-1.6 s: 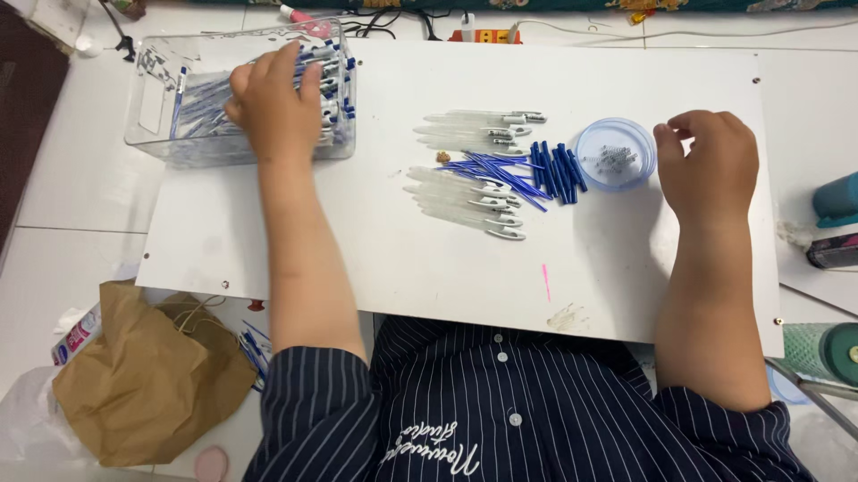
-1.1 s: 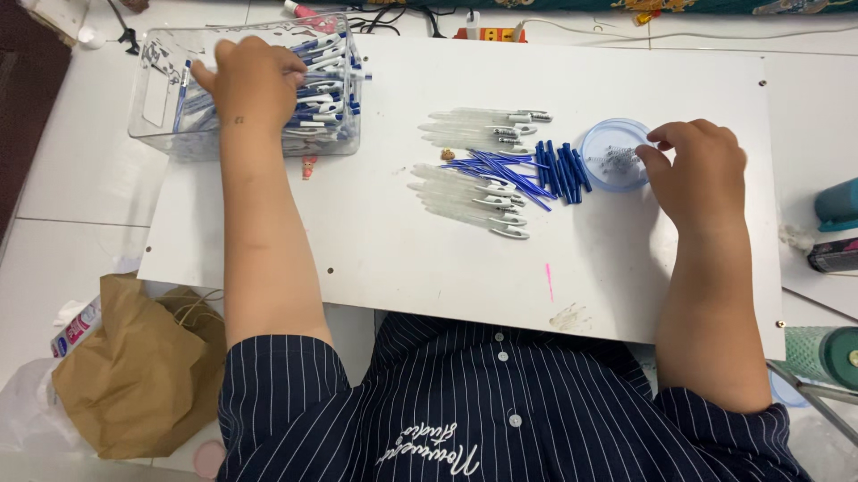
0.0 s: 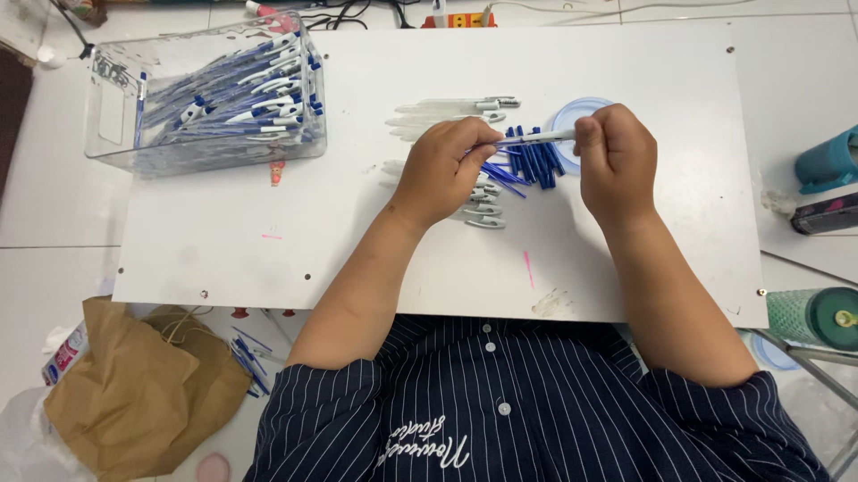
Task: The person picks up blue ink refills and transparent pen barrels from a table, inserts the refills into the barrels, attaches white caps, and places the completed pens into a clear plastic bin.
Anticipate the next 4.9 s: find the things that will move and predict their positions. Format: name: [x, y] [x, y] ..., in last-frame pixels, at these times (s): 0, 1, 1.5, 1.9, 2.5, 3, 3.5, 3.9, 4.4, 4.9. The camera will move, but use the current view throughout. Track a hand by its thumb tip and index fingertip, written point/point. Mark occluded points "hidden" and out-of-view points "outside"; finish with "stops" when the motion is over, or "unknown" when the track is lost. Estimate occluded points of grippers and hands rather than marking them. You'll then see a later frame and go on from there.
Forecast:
clear pen barrel with white clip: [528, 139] [443, 105] [445, 88] [506, 114] [490, 122] [511, 142] [504, 129] hidden hidden hidden
thin blue ink refill: hidden [538, 108] [490, 133] [485, 141] hidden hidden hidden hidden hidden hidden
dark blue pen plunger: hidden [605, 108] [548, 130] [534, 137] hidden hidden hidden hidden hidden hidden
left hand: [493, 147]/[499, 144] [401, 109]/[414, 105] [418, 102]/[423, 98] [455, 138]/[476, 131] [455, 129]/[464, 125] [461, 123]/[495, 133] [472, 125]/[479, 119] [440, 143]/[446, 145] [441, 187]/[449, 186] [301, 71]/[305, 56]
right hand: [584, 115]/[580, 141] [647, 88]/[633, 113] [580, 110]/[573, 134] [564, 121]/[564, 145] [544, 149]/[558, 162] [556, 124]/[536, 154] [564, 128]/[557, 135] [595, 123]/[595, 124] [596, 130]/[597, 131] [617, 120]/[621, 122]

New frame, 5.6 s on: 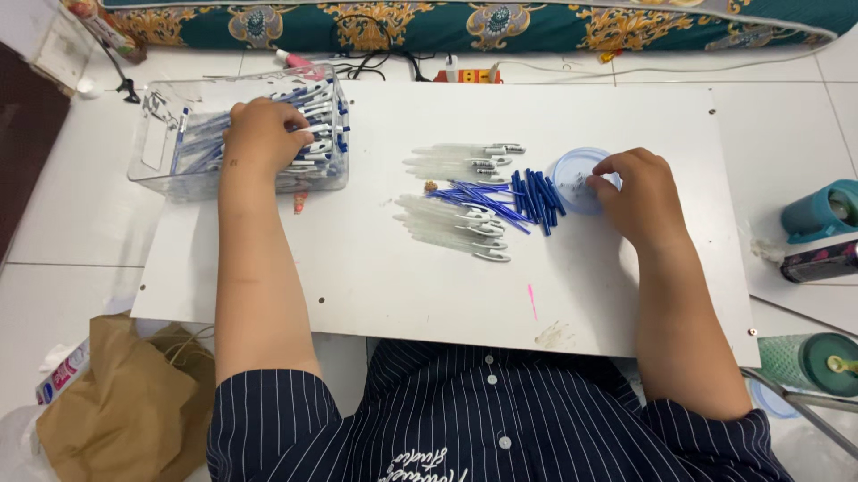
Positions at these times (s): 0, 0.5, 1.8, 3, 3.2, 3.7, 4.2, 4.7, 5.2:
clear pen barrel with white clip: hidden hidden [510, 187] [513, 184] [510, 183] [448, 132] [466, 154] [514, 186] hidden
left hand: [306, 130]/[304, 123] [295, 135]/[291, 119] [493, 195]/[505, 185] [486, 175]/[507, 170] [483, 173]/[505, 173] [432, 137]/[440, 129] [470, 162]/[486, 154] [493, 176]/[515, 175] [434, 203]/[446, 194]
right hand: [597, 180]/[598, 169] [596, 182]/[600, 169] [553, 183]/[543, 200] [568, 167]/[539, 196] [557, 179]/[547, 214] [574, 169]/[572, 189] [564, 168]/[539, 174] [550, 173]/[532, 192] [588, 174]/[585, 166]

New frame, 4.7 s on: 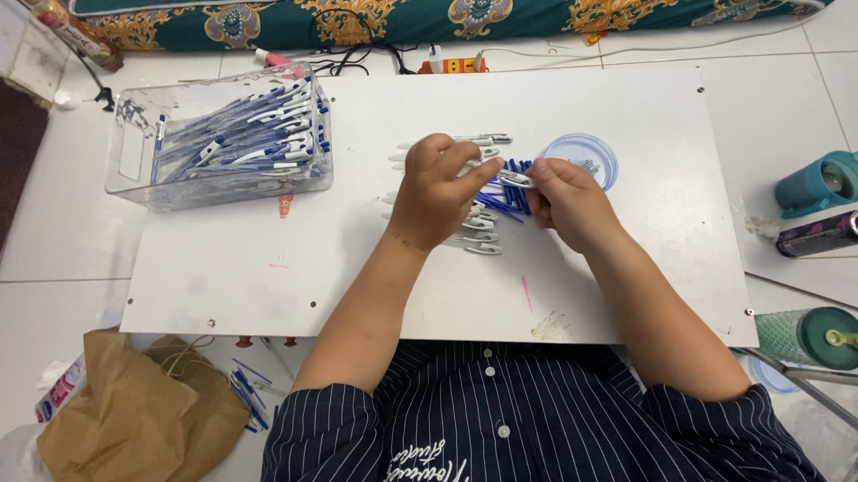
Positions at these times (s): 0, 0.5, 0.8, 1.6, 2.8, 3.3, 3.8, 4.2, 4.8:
clear pen barrel with white clip: hidden hidden hidden hidden [509, 162] [458, 133] [440, 129] [404, 98] [373, 80]
thin blue ink refill: hidden hidden hidden hidden hidden [527, 131] [540, 126] [503, 138] [443, 138]
dark blue pen plunger: hidden hidden hidden hidden hidden [582, 138] [616, 129] [571, 142] [554, 149]
left hand: [479, 166]/[501, 164] [422, 197]/[434, 186] [415, 203]/[431, 190] [258, 128]/[254, 118] [468, 162]/[481, 157] [415, 134]/[429, 128] [397, 127]/[411, 124] [411, 135]/[405, 146] [407, 138]/[388, 138]
right hand: [537, 160]/[521, 180] [577, 159]/[573, 151] [575, 166]/[572, 150] [592, 159]/[589, 156] [562, 155]/[552, 166] [622, 133]/[601, 159] [655, 121]/[635, 146] [605, 138]/[590, 159] [589, 142]/[578, 163]

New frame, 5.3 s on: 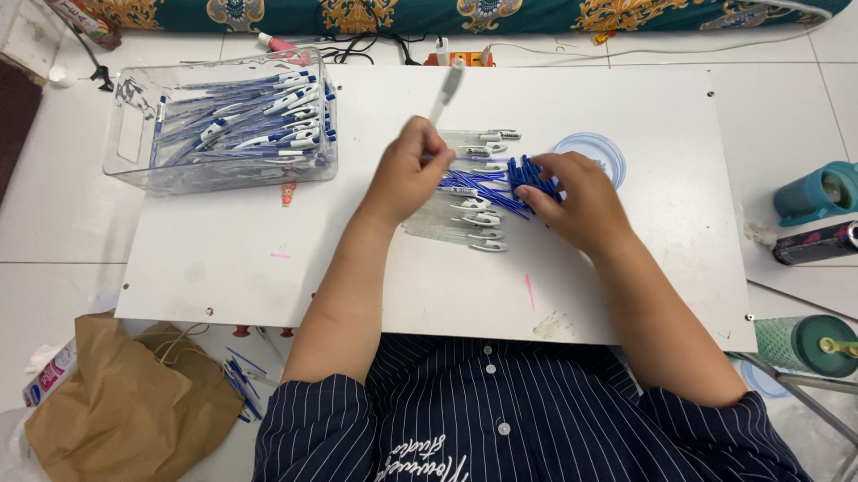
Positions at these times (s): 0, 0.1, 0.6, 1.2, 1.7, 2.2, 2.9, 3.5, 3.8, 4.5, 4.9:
clear pen barrel with white clip: [444, 96] [466, 113] [465, 113] [482, 110] [518, 142] hidden hidden hidden hidden hidden hidden
clear pen barrel with white clip: hidden hidden hidden hidden hidden hidden hidden [310, 47] [516, 169] [507, 177] [497, 172]
left hand: [451, 153]/[435, 148] [464, 166]/[450, 159] [459, 165]/[448, 158] [490, 169]/[475, 170] [500, 183]/[495, 189] [452, 204]/[447, 194] [259, 107]/[259, 84] [286, 73]/[311, 48] [495, 172]/[514, 162] [499, 177]/[505, 172] [489, 172]/[495, 163]
right hand: [528, 186]/[535, 164] [526, 181]/[523, 168] [517, 183]/[512, 177] [507, 193]/[505, 159] [533, 169]/[529, 166] [607, 154]/[607, 150] [637, 140]/[636, 140] [629, 131]/[629, 121] [568, 165]/[559, 156] [566, 158]/[555, 195] [578, 153]/[562, 197]

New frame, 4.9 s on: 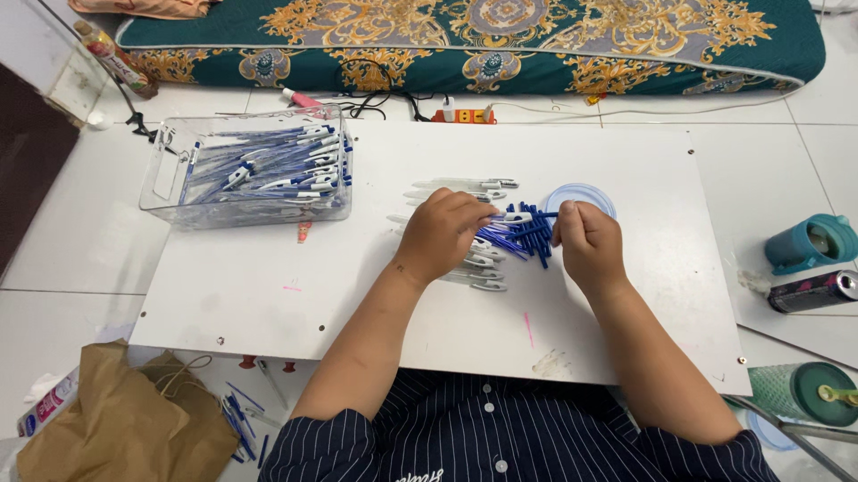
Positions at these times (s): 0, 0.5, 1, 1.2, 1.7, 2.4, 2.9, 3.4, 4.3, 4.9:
clear pen barrel with white clip: [496, 218] [491, 215] [496, 218] [473, 204] [475, 203] [496, 204] [508, 219] [508, 215] [467, 178] [452, 188]
dark blue pen plunger: [544, 214] [540, 216] [537, 219] [562, 198] [542, 222] hidden hidden hidden hidden hidden
thin blue ink refill: hidden hidden hidden hidden hidden hidden hidden hidden [536, 201] [491, 218]
left hand: [489, 218]/[494, 210] [484, 217]/[494, 207] [489, 215]/[498, 209] [468, 206]/[477, 195] [464, 204]/[471, 192] [488, 208]/[504, 195] [513, 219]/[530, 223] [484, 207]/[492, 207] [460, 188]/[459, 178] [452, 185]/[454, 196]
right hand: [570, 203]/[556, 242] [550, 206]/[542, 204] [551, 206]/[545, 235] [594, 189]/[578, 224] [544, 230]/[549, 220] [521, 222]/[523, 210] [545, 210]/[525, 224] [544, 206]/[527, 222] [568, 199]/[569, 198] [510, 213]/[511, 209]

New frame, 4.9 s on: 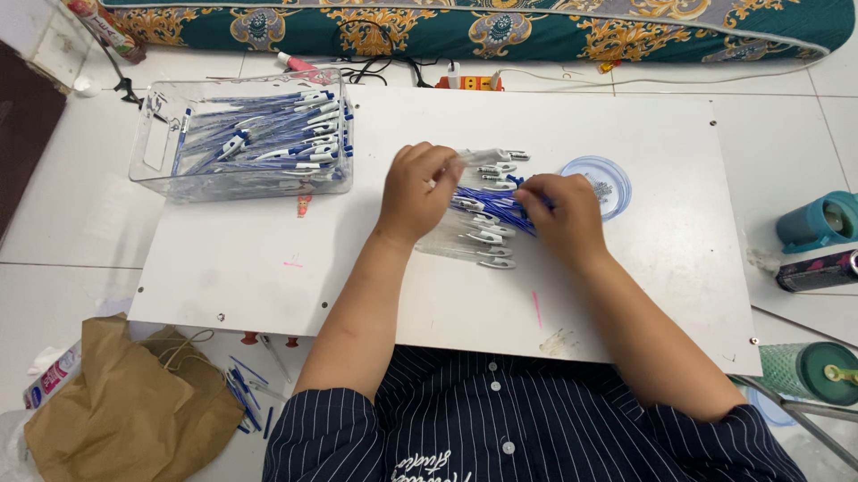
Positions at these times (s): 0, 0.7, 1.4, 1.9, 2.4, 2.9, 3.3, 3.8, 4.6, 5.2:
clear pen with white clip and blue refill: hidden hidden hidden hidden hidden [345, 80] [537, 194] [527, 189] [524, 188] [520, 185]
left hand: [459, 160]/[460, 171] [477, 205]/[482, 187] [387, 143]/[390, 136] [283, 148]/[296, 151] [292, 148]/[294, 156] [373, 69]/[380, 72] [556, 193]/[540, 199] [509, 201]/[520, 190] [510, 198]/[518, 184] [500, 191]/[511, 190]
right hand: [518, 190]/[520, 186] [603, 170]/[601, 160] [629, 166]/[627, 168] [635, 178]/[620, 173] [615, 182]/[611, 177] [610, 162]/[611, 156] [558, 203]/[550, 198] [572, 183]/[572, 177] [590, 171]/[584, 213] [581, 179]/[573, 179]

